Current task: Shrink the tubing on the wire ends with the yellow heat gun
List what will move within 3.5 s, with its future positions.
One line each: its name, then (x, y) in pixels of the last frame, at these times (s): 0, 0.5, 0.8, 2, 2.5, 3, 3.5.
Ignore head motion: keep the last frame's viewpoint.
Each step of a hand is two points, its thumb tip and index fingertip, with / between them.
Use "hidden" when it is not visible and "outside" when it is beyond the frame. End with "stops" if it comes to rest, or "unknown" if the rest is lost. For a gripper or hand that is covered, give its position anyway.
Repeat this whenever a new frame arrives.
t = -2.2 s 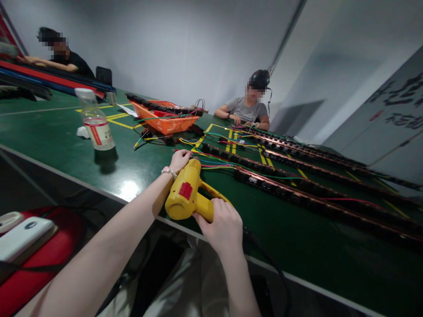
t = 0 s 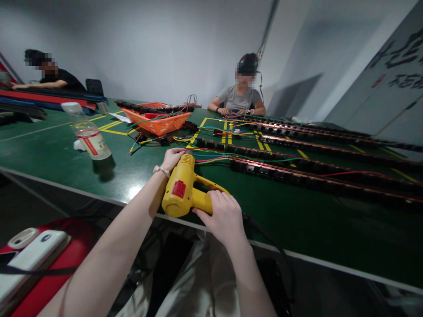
yellow heat gun: (182, 188) (207, 189) (219, 187) (185, 187) (210, 188) (221, 187) (192, 188)
bundle of colored wire ends: (205, 156) (199, 155) (200, 156) (205, 157) (195, 156) (197, 157) (207, 157)
right hand: (194, 209)/(207, 201) (220, 208)/(231, 200) (233, 208)/(244, 200) (197, 206)/(209, 197) (224, 207)/(235, 198) (231, 207)/(244, 200) (204, 208)/(216, 199)

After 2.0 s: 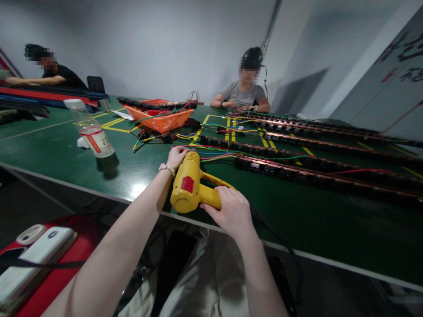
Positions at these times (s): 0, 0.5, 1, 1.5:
yellow heat gun: (189, 185) (214, 186) (225, 185) (196, 186)
bundle of colored wire ends: (208, 154) (198, 154) (200, 155) (210, 154)
right hand: (201, 204)/(214, 195) (229, 206)/(240, 197) (236, 206)/(249, 198) (209, 206)/(221, 197)

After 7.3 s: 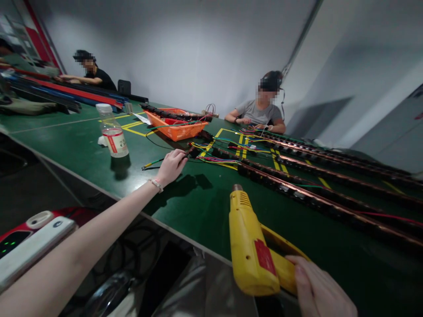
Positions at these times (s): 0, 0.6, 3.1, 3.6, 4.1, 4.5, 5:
yellow heat gun: (254, 247) (254, 246) hidden (253, 247) (237, 236) stops
black connector with short green-yellow wire: (192, 152) (226, 182) (211, 170) (220, 177) (222, 177) (221, 177) (218, 177)
left hand: (186, 159)/(187, 158) (221, 185)/(230, 180) (212, 175)/(214, 167) (223, 184)/(224, 176) (222, 182)/(229, 174) (219, 183)/(229, 171) (219, 182)/(224, 173)

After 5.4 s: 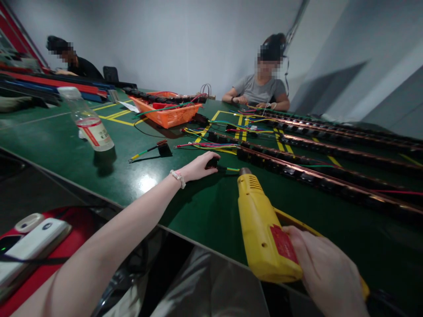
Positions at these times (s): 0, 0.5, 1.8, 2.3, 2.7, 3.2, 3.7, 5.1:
yellow heat gun: (266, 232) (259, 232) (268, 236) (224, 222) (229, 222) (260, 225) (253, 224) (264, 228)
right hand: (293, 234)/(280, 234) (263, 286)/(273, 232) (266, 281)/(284, 238) (216, 268)/(244, 227) (223, 269)/(246, 226) (260, 264)/(277, 231) (244, 264)/(270, 231) (261, 264)/(280, 233)

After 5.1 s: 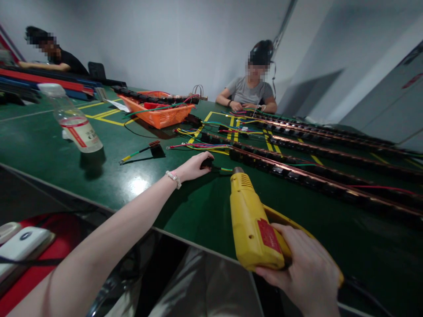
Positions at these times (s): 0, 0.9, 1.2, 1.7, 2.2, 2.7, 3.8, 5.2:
yellow heat gun: (256, 225) (212, 217) (221, 218) (261, 220) (248, 221) (218, 218) (251, 224) (243, 216)
left hand: (210, 169)/(214, 161) (209, 169)/(214, 158) (208, 168)/(214, 158) (209, 168)/(213, 155) (212, 167)/(215, 156) (211, 159)/(211, 158) (210, 154)/(211, 158) (206, 151)/(208, 156)
right hand: (254, 259)/(270, 229) (198, 259)/(228, 223) (213, 260)/(237, 221) (257, 254)/(276, 225) (239, 257)/(263, 227) (210, 256)/(234, 223) (245, 264)/(265, 228) (239, 252)/(258, 219)

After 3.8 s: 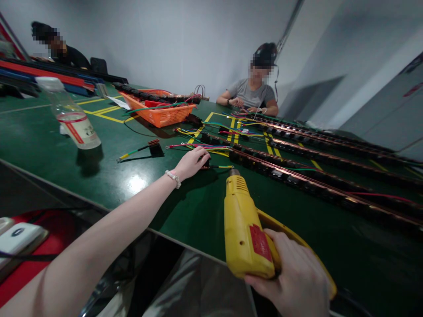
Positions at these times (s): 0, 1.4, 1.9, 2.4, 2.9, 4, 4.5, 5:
yellow heat gun: (249, 229) (241, 220) (236, 218) (211, 216) (227, 222) (224, 220) (206, 218) (228, 224)
right hand: (241, 270)/(263, 233) (236, 258)/(256, 224) (225, 252)/(252, 224) (198, 260)/(228, 222) (221, 268)/(244, 225) (209, 254)/(241, 228) (191, 260)/(226, 225) (220, 267)/(244, 226)

